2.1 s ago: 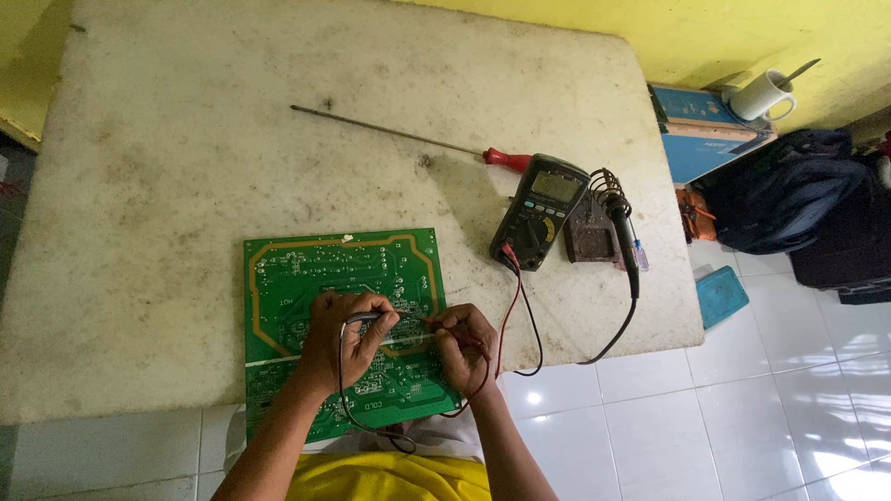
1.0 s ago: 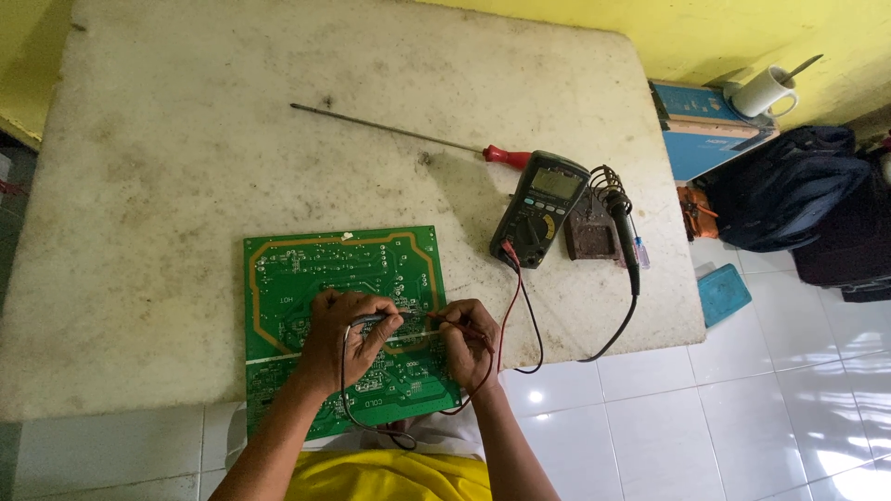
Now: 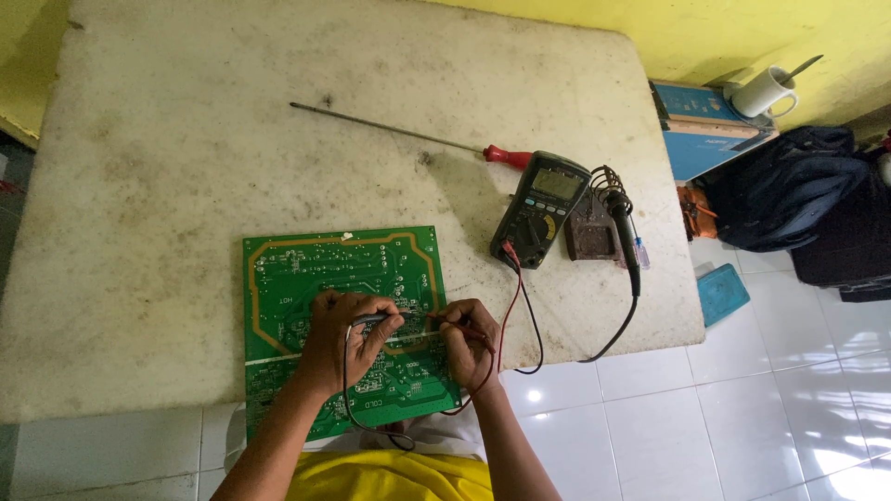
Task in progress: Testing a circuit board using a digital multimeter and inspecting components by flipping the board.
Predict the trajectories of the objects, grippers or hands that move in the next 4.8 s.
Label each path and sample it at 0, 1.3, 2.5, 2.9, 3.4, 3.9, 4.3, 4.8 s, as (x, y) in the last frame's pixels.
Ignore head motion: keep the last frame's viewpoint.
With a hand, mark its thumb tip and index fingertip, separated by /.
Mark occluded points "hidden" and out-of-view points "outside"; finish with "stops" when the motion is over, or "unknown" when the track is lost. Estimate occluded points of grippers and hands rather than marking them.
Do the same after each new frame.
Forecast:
black multimeter probe: (383, 317) (383, 318) (380, 318) (381, 318) (315, 281) stops
red multimeter probe: (450, 321) (451, 323) (451, 324) (451, 324) (454, 297) (452, 271) stops
left hand: (397, 318)/(396, 313) (398, 319)/(395, 314) (398, 319)/(395, 314) (398, 320)/(395, 316) (338, 271)/(341, 271) stops
right hand: (443, 323)/(449, 318) (440, 324)/(446, 320) (440, 323)/(446, 320) (441, 323)/(449, 321) (437, 297)/(446, 292) (445, 273)/(446, 265) stops

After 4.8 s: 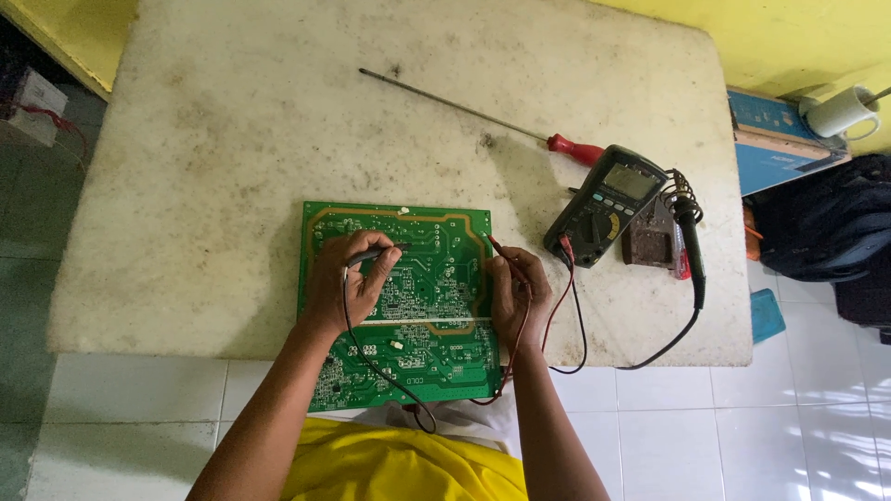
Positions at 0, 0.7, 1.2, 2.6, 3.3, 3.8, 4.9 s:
green and tan circuit board: (398, 303) (397, 305) (419, 296) stops
black multimeter probe: (373, 253) (282, 298) (321, 291) (392, 324) (403, 324) stops
red multimeter probe: (505, 256) (517, 334) (532, 337) (465, 340) (457, 335) stops
left hand: (396, 248)/(392, 248) (291, 295)/(285, 293) (332, 289)/(328, 285) (410, 324)/(404, 316) (422, 323)/(416, 317) stops
right hand: (494, 257)/(500, 250) (503, 343)/(502, 327) (512, 351)/(522, 329) (459, 344)/(463, 336) (450, 340)/(454, 332) stops

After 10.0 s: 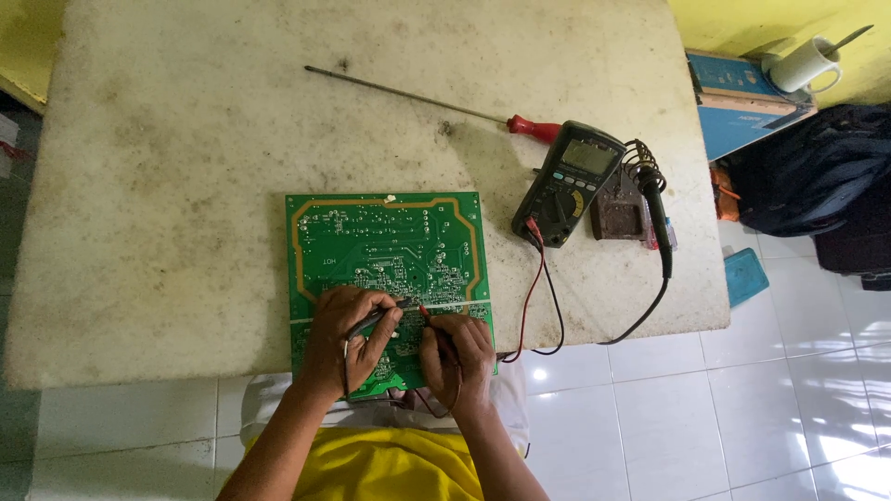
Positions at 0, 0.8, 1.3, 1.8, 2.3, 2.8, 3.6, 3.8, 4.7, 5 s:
black multimeter probe: (377, 316) (376, 315) (376, 314) (379, 314) (379, 313) (243, 356) (234, 357) (215, 364) (253, 312) (268, 319)
red multimeter probe: (432, 324) (432, 325) (434, 324) (434, 324) (435, 324) (510, 317) (523, 307) hidden hidden hidden
left hand: (395, 314)/(391, 309) (396, 314)/(391, 309) (395, 314)/(389, 308) (396, 313)/(391, 308) (397, 312)/(392, 307) (269, 332)/(279, 321) (264, 325)/(277, 307) (238, 324)/(256, 312) (280, 269)/(279, 270) (280, 275)/(279, 272)
right hand: (430, 330)/(430, 327) (431, 329)/(431, 326) (433, 330)/(434, 324) (434, 328)/(434, 326) (432, 328)/(434, 324) (499, 323)/(488, 310) (505, 311)/(505, 290) (504, 324)/(516, 289) (504, 257)/(496, 257) (551, 237)/(521, 235)

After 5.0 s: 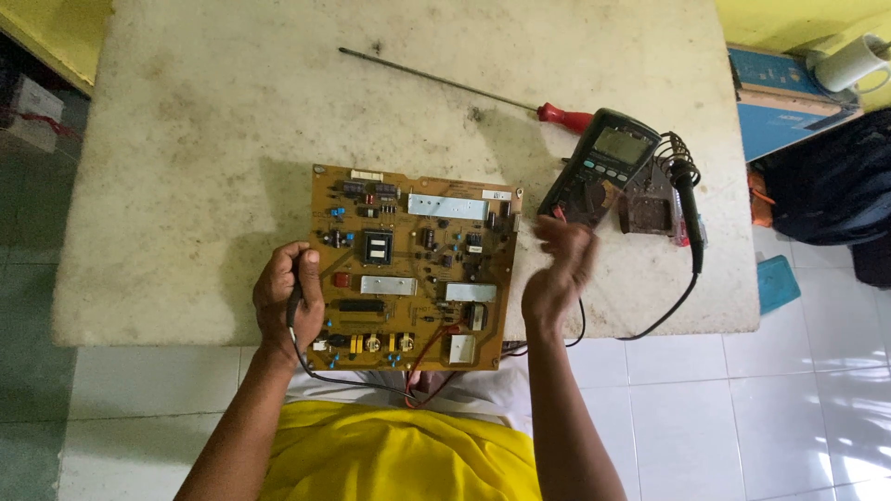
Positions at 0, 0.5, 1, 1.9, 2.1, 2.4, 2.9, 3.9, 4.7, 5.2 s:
red multimeter probe: hidden (438, 334) (438, 292) (511, 302) (519, 323) (505, 380) (461, 397) (360, 395) (344, 315) (384, 284)
right hand: (580, 226)/(549, 223) (443, 356)/(433, 337) (432, 304)/(436, 297) (505, 307)/(513, 299) (517, 333)/(521, 325) (505, 389)/(505, 387) (458, 403)/(457, 401) (353, 398)/(352, 395) (331, 312)/(326, 303) (378, 295)/(378, 288)

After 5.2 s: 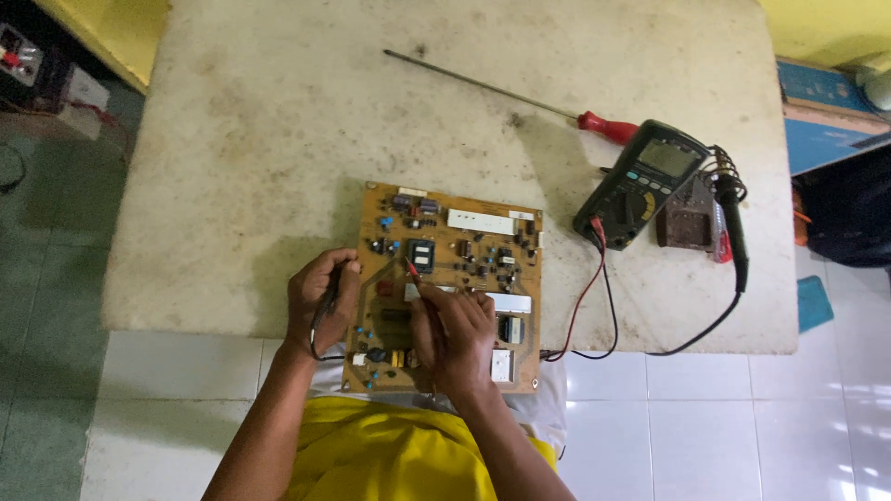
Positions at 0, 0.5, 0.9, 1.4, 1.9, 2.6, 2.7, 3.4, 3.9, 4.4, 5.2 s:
red multimeter probe: (422, 289) (563, 280) (532, 290) (464, 288) (508, 289) (553, 322) (557, 334) (523, 415) (423, 402) (395, 350) (431, 293)
right hand: (416, 300)/(417, 293) (537, 285)/(542, 276) (532, 304)/(531, 280) (461, 299)/(459, 284) (500, 292)/(499, 282) (556, 327)/(555, 318) (558, 339)/(558, 329) (524, 420)/(515, 413) (419, 406)/(407, 402) (386, 347)/(375, 341) (431, 298)/(426, 283)

